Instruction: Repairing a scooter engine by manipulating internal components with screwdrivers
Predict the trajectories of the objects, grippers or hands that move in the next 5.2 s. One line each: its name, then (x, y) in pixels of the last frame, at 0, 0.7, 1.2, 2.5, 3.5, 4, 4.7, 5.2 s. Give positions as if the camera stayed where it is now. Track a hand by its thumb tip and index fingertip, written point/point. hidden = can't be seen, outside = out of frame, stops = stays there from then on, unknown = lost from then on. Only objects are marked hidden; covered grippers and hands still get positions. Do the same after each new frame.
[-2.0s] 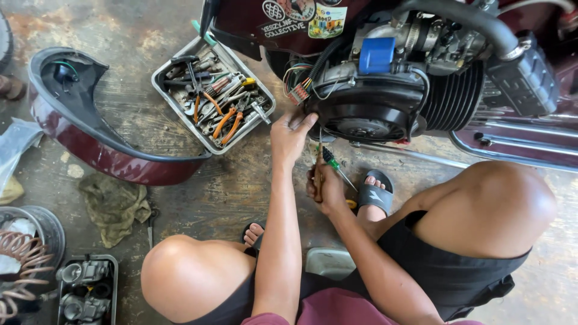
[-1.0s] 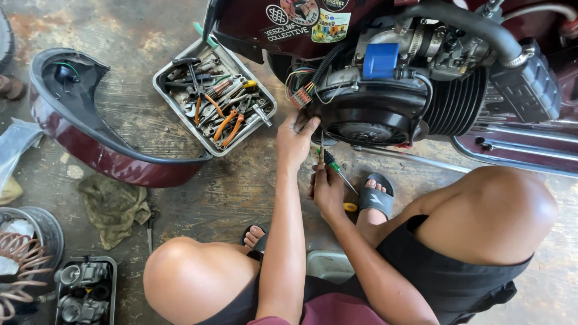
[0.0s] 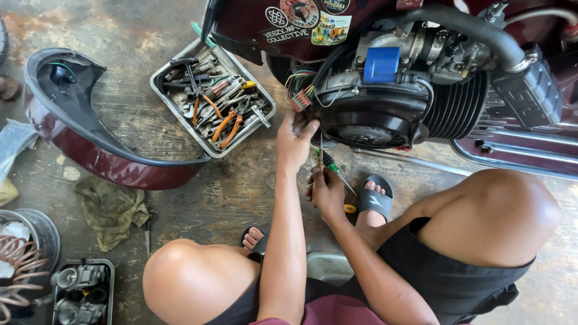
wooden-handled screwdriver: (321, 167) (319, 170) (321, 168) (320, 166) (324, 173) (404, 163) (444, 169) (436, 169)
black spark plug cable with red cap: (428, 110) (428, 110) (428, 110) (428, 110) (428, 110) (419, 117) (448, 134) (441, 133)
left hand: (320, 123)/(303, 103) (318, 122)/(305, 105) (320, 123)/(305, 110) (314, 124)/(305, 116) (311, 120)/(293, 105) (295, 124)/(291, 122) (314, 133)/(295, 118) (315, 136)/(297, 119)
right hand: (319, 168)/(312, 174) (328, 164)/(311, 173) (323, 166)/(309, 177) (327, 159)/(313, 172) (321, 177)/(312, 186) (387, 155)/(411, 147) (435, 158)/(445, 155) (425, 160)/(435, 155)

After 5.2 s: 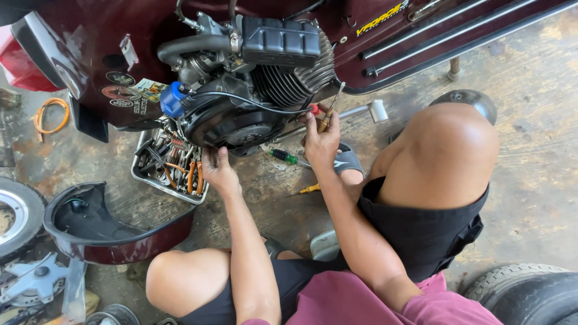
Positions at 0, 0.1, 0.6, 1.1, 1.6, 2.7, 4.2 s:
wooden-handled screwdriver: (328, 116) (327, 116) (320, 138) (314, 157) (286, 180) (271, 176) (213, 153)
black spark plug cable with red cap: (255, 103) (253, 103) (249, 108) (230, 97) stops
left hand: (226, 146)/(206, 142) (226, 146)/(206, 142) (225, 142)/(205, 141) (213, 156)/(203, 158) (207, 174)/(212, 170) (222, 143)/(198, 135) (221, 139)/(201, 134)
right hand: (312, 114)/(320, 105) (312, 115)/(319, 106) (308, 131)/(315, 123) (304, 153)/(305, 150) (287, 189)/(288, 179) (270, 178)/(272, 178) (211, 157)/(218, 156)

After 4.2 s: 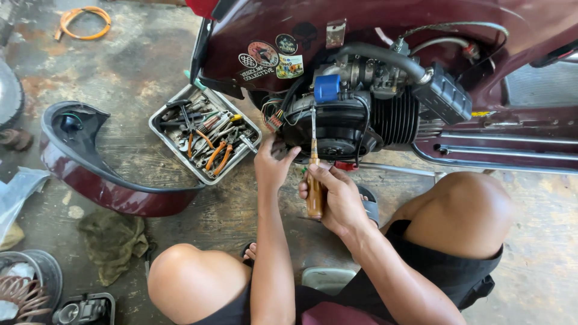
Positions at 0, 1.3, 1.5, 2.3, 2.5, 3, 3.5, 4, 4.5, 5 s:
left hand: (302, 150)/(279, 136) (325, 145)/(325, 145) (323, 145)/(321, 145) (320, 144)/(323, 146) (323, 145)/(323, 146) (320, 142)/(322, 142) (296, 147)/(299, 154) (282, 150)/(273, 146) (304, 146)/(282, 136) (309, 150)/(286, 140)
right hand: (314, 166)/(313, 167) (330, 170)/(317, 175) (326, 175)/(314, 177) (330, 171)/(310, 170) (326, 173)/(311, 176) (330, 173)/(314, 176) (331, 172)/(310, 175) (329, 169)/(311, 174) stops

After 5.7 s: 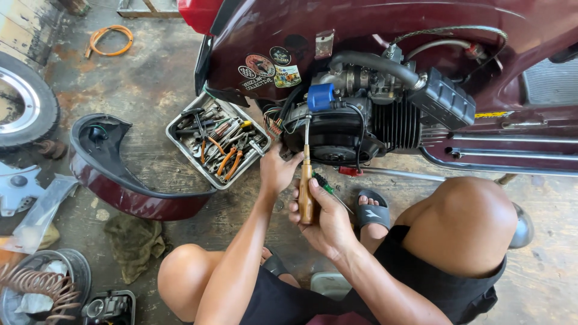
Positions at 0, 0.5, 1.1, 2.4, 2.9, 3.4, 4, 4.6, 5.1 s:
right hand: (312, 178)/(299, 181) (315, 178)/(303, 181) (314, 180)/(306, 182) (319, 177)/(302, 182) (324, 173)/(299, 176) (318, 175)/(303, 179) (321, 177)/(302, 182) (324, 175)/(307, 185) (323, 170)/(304, 179)

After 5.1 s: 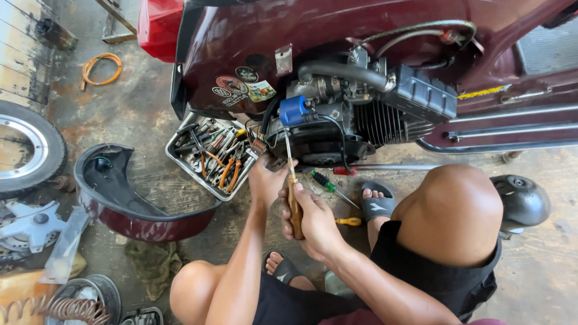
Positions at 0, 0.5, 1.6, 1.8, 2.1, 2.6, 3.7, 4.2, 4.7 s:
left hand: (293, 164)/(276, 161) (294, 162)/(279, 159) (293, 162)/(278, 156) (294, 162)/(278, 157) (294, 164)/(278, 159) (293, 165)/(277, 161) (295, 166)/(279, 158) (277, 159)/(269, 154) (265, 151)/(262, 148)

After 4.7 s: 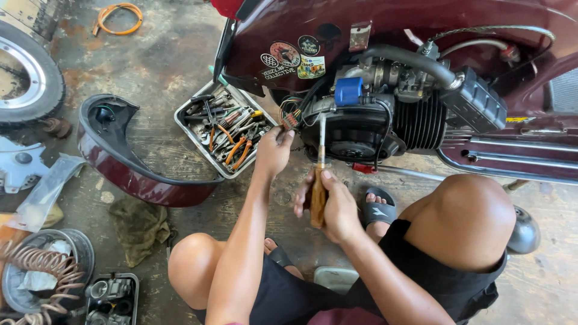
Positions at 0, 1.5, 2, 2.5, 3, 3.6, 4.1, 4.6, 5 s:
wooden-handled screwdriver: (320, 171) (301, 178) (299, 178) stops
left hand: (294, 133)/(290, 130) (289, 132)/(284, 124) (289, 131)/(283, 124) (290, 131)/(284, 123) (290, 133)/(284, 123) (289, 135)/(281, 119) stops
right hand: (328, 171)/(312, 177) (305, 175)/(293, 175) (304, 174)/(292, 175) (304, 175)/(292, 175) (298, 176)/(295, 180) stops

